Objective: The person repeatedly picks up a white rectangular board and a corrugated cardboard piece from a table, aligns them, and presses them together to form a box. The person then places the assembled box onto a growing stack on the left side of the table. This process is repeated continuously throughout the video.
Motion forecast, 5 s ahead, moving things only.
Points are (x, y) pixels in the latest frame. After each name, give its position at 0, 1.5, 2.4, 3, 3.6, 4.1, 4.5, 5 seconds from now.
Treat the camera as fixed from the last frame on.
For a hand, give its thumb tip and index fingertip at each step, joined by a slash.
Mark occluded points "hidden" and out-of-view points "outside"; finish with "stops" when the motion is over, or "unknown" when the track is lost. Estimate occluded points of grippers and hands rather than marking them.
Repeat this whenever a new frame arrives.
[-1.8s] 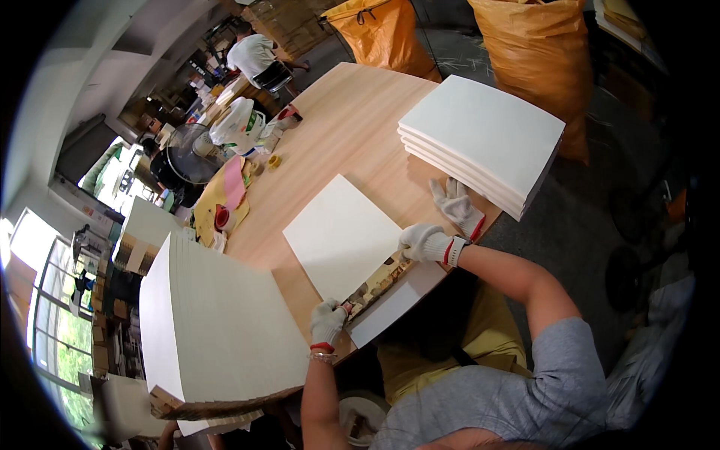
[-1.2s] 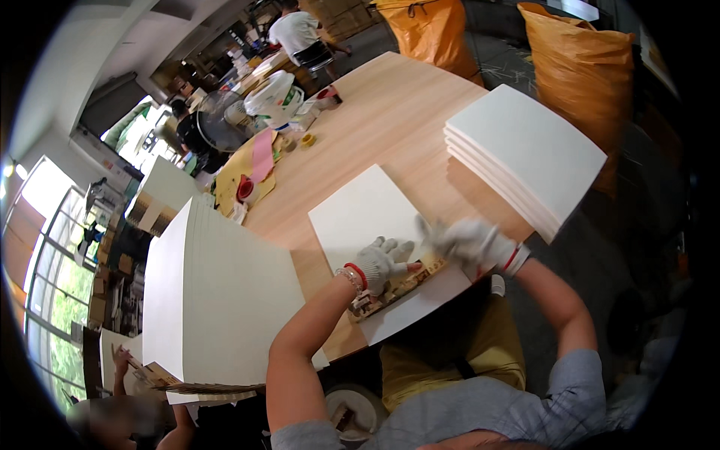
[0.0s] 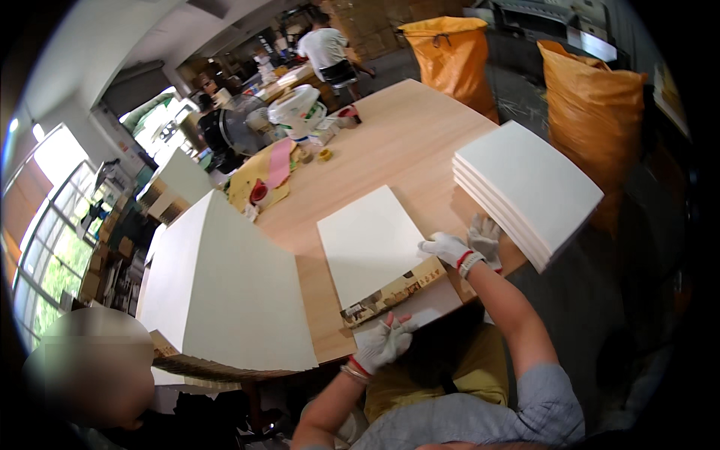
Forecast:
white paper pad: (374, 250) (162, 277) (172, 262) stops
white paper pad: (531, 180) (531, 180) (537, 179) (545, 177) (423, 231) (382, 256) stops
printed tan paper strip: (394, 292) (169, 326) (152, 334) stops
left hand: (392, 314)/(403, 317) (150, 333)/(142, 336) (518, 215)/(529, 228) (526, 197)/(539, 215) (372, 255)/(384, 246) (347, 285)/(344, 289) (354, 327)/(338, 314) (364, 341)/(349, 324)
right hand: (422, 244)/(431, 243) (188, 245)/(217, 243) (518, 268)/(531, 245) (517, 282)/(527, 272) (501, 212)/(481, 222) (429, 247)/(429, 247) stops

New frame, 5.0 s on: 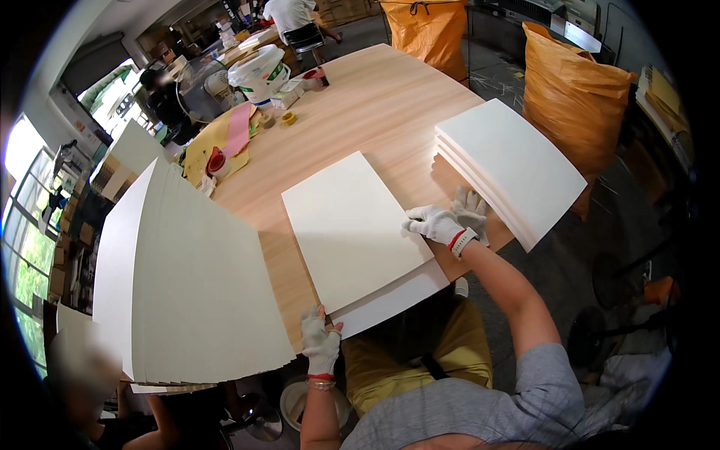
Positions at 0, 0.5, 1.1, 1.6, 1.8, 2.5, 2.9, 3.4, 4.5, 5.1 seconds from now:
white paper pad: (352, 228) (351, 227) (349, 220) (351, 219) (355, 217) (347, 218) (352, 215) (340, 218) (122, 254) (111, 258)
loose white glove with red cuff: (470, 211) (470, 211) (470, 211) (470, 211) (468, 225) (432, 249) (475, 217) stops
printed tan paper strip: hidden hidden (374, 279) (377, 279) (384, 274) (376, 280) (393, 264) (353, 272) (119, 343) (100, 355)
left hand: (339, 326)/(321, 307) (357, 326)/(337, 289) (337, 292)/(330, 297) (352, 269)/(383, 242) (350, 280)/(394, 260) (356, 277)/(402, 258) (375, 280)/(377, 273) (340, 277)/(344, 293) (104, 336)/(103, 334) (485, 207)/(484, 203)
right hand: (405, 224)/(408, 221) (407, 243)/(407, 239) (407, 261)/(413, 253) (412, 239)/(417, 227) (460, 211)/(462, 208) (432, 255)/(432, 253) (410, 222)/(421, 223) (383, 195)/(380, 198) (132, 224)/(157, 226) (489, 261)/(495, 252)

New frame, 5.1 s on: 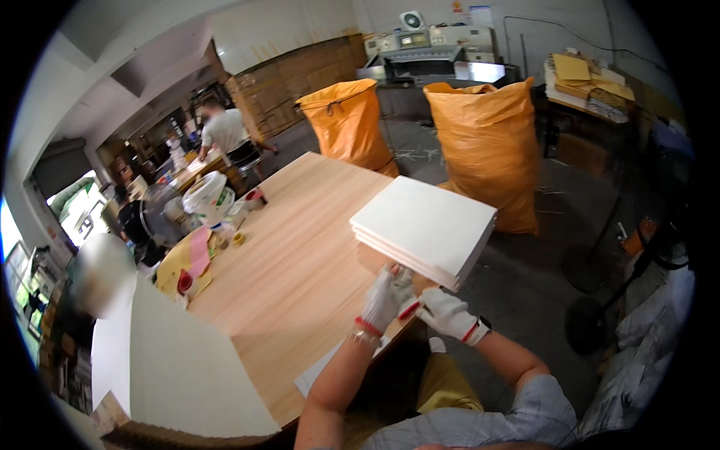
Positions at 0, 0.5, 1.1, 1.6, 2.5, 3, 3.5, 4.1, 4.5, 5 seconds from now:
white paper pad: (425, 223) (427, 215) (327, 308) (310, 319) (310, 317) (304, 315) (304, 309) stops
loose white glove with red cuff: (405, 298) (405, 298) (405, 298) (405, 298) (405, 298) (405, 298) (405, 298) (404, 297) (308, 386) (390, 306)
printed tan paper strip: hidden hidden hidden hidden hidden (346, 362) (336, 350) (341, 345) (344, 346) (339, 351)
left hand: (400, 271)/(402, 269) (423, 236)/(427, 240) (294, 336)/(298, 326) (288, 353)/(285, 355) (322, 396)/(297, 381) (330, 392)/(315, 359) (312, 370)/(306, 374) (324, 354)/(352, 327) (321, 356)/(354, 333) (317, 357)/(354, 335)
right hand: (423, 311)/(427, 302) (434, 322)/(433, 314) (375, 287)/(376, 291) (352, 306)/(355, 308) (356, 310)/(362, 307) (359, 320)/(361, 320) (361, 329)/(365, 322) (397, 294)/(392, 292) (314, 390)/(311, 387) (380, 318)/(383, 312)

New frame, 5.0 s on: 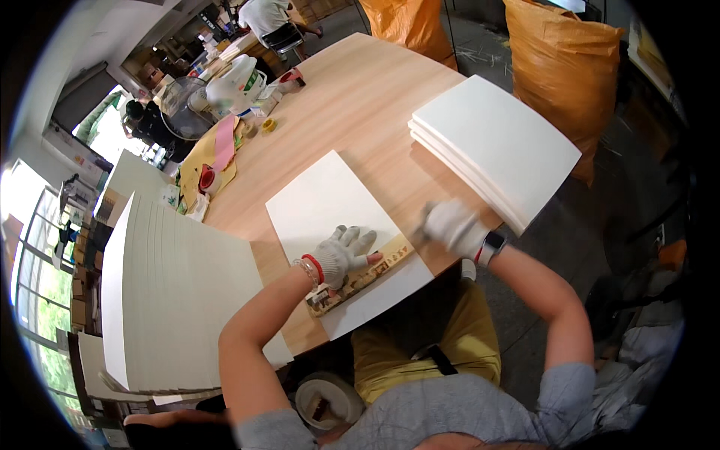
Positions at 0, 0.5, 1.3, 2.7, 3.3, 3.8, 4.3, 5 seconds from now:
white paper pad: (330, 214) (329, 219) (254, 204) (104, 291) stops
white paper pad: (501, 137) (501, 137) (501, 137) (501, 137) (501, 137) (501, 137) (502, 137) (431, 169)
loose white glove with red cuff: (430, 225) (416, 211) stops
printed tan paper strip: (362, 277) (355, 270) (270, 302) (102, 377) stops
left hand: (336, 279)/(383, 257) (349, 296)/(355, 291) (268, 316)/(264, 297) (350, 297)/(347, 273) (371, 285)/(370, 261) (431, 226)/(434, 210) (483, 170)/(498, 188) (362, 198)/(378, 193)
right hand: (417, 242)/(422, 234) (367, 215)/(387, 211) (329, 182)/(321, 176) (409, 329)/(402, 315) (421, 238)/(414, 233) (480, 240)/(482, 230) (488, 244)/(494, 224) (509, 174)/(479, 175)

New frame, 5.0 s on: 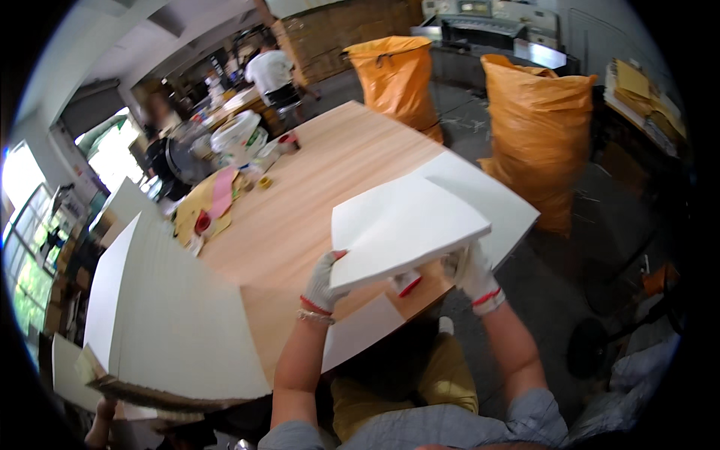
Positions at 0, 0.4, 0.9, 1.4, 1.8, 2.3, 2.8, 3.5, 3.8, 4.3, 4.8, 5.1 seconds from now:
white paper pad: (403, 231) (317, 286) (314, 283) (316, 282) (315, 282) (313, 277) (307, 276) (310, 268) (312, 271) (304, 280) (288, 274) (139, 269)
printed tan paper strip: hidden hidden hidden hidden hidden (344, 327) (333, 324) (345, 311) (339, 319) (325, 319) (281, 336) (140, 395)
left hand: (342, 253)/(356, 250) (284, 320)/(285, 316) (287, 326)/(281, 326) (318, 368)/(296, 351) (317, 366)/(291, 348) (317, 355)/(311, 337) (308, 333)/(299, 322) (322, 323)/(356, 312) (322, 327)/(354, 312) (321, 332)/(334, 341) (287, 330)/(294, 338) (166, 373)/(138, 348)
right hand: (469, 231)/(443, 234) (363, 274)/(370, 273) (356, 274)/(366, 274) (361, 276)/(366, 273) (360, 276)/(368, 270) (367, 298)/(369, 298) (369, 296)/(369, 291) (305, 361)/(304, 356) (391, 284)/(395, 282) (346, 266)/(356, 271) (339, 244)/(334, 241) (225, 224)/(216, 213)

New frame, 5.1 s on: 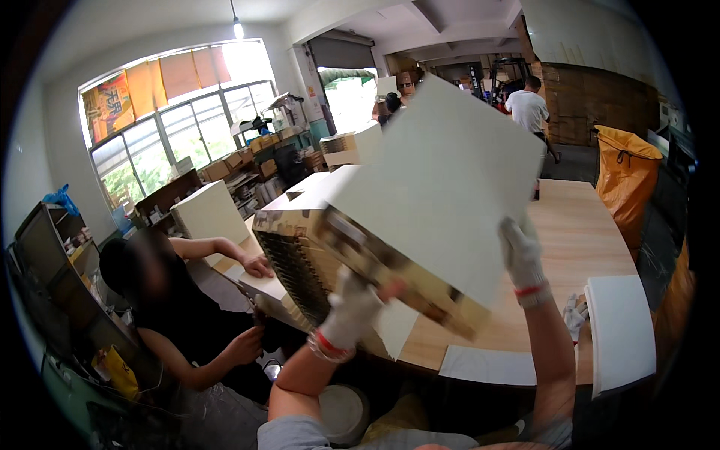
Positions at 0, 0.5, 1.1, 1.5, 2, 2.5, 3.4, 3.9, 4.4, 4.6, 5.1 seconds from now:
white paper pad: (439, 197) (341, 190) (371, 182) stops
white paper pad: (622, 328) (622, 328) (622, 328) (627, 328) (632, 328) (631, 328) (631, 328) (625, 311) (508, 310) stops
printed tan paper strip: (399, 273) (320, 221) (308, 213) (308, 213) (308, 213) (308, 213) (308, 213) (308, 213) (308, 213) (308, 213) hidden
left hand: (399, 278)/(383, 245) (287, 217)/(263, 221) (502, 343)/(517, 326) (601, 355)/(597, 365) (604, 353)/(603, 357) (596, 374)/(597, 367) (604, 346)/(605, 348) (589, 308)/(593, 309) (461, 317)/(462, 319) (456, 323)/(448, 327) (443, 364)/(440, 344)
right hand: (511, 217)/(504, 205) (381, 176)/(398, 189) (543, 351)/(536, 347) (556, 422)/(552, 416) (557, 424)/(554, 419) (574, 428)/(573, 421) (617, 398)/(611, 399) (653, 363)/(642, 357) (542, 327)/(539, 332) (537, 327)/(534, 331) (537, 330)/(538, 333)

